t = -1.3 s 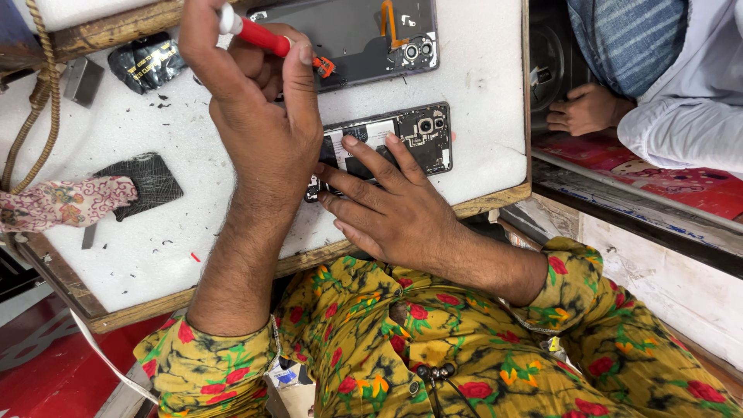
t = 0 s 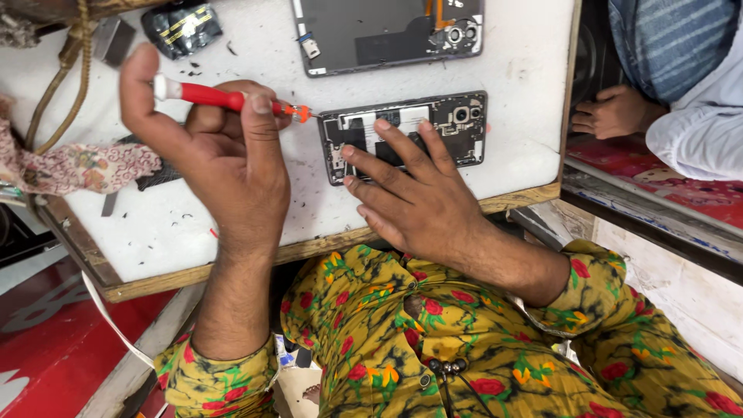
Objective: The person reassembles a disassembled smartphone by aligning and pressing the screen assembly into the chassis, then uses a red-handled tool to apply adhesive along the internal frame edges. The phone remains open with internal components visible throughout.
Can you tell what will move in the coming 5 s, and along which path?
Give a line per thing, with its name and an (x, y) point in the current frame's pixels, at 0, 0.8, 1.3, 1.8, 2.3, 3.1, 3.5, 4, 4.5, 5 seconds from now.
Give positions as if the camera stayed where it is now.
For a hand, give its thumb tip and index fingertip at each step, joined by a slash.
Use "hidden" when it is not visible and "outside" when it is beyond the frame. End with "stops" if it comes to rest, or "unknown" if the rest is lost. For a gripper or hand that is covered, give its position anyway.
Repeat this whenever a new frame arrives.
red-handled precision screwdriver: (233, 101) (244, 102) (336, 142) hidden hidden hidden hidden hidden (336, 30) (343, 14)
left hand: (255, 98)/(156, 68) (269, 98)/(180, 76) (356, 151)/(358, 145) (324, 149)/(349, 113) (327, 154)/(342, 112) (337, 141)/(364, 96) (339, 132)/(354, 93) (342, 139)/(362, 102) (361, 35)/outside (357, 23)/outside

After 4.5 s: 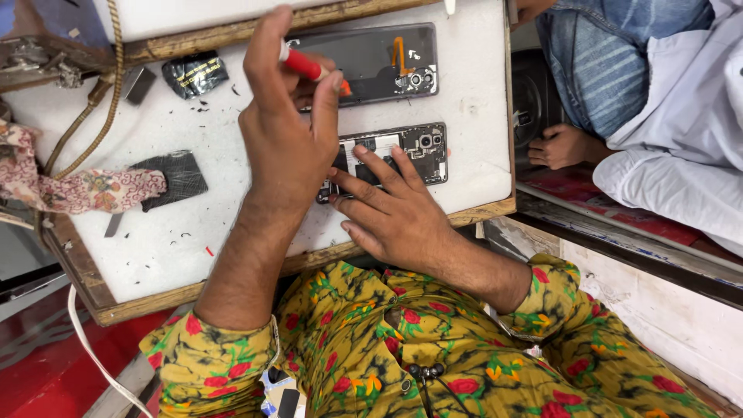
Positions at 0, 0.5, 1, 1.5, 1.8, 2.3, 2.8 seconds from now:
red-handled precision screwdriver: (313, 71) (319, 61) (272, 87) (246, 156) (247, 157) (247, 161) (318, 188)
left hand: (333, 76)/(282, 25) (331, 68)/(290, 14) (293, 91)/(228, 52) (262, 153)/(200, 129) (263, 152)/(202, 129) (265, 160)/(201, 137) (329, 202)/(348, 193)

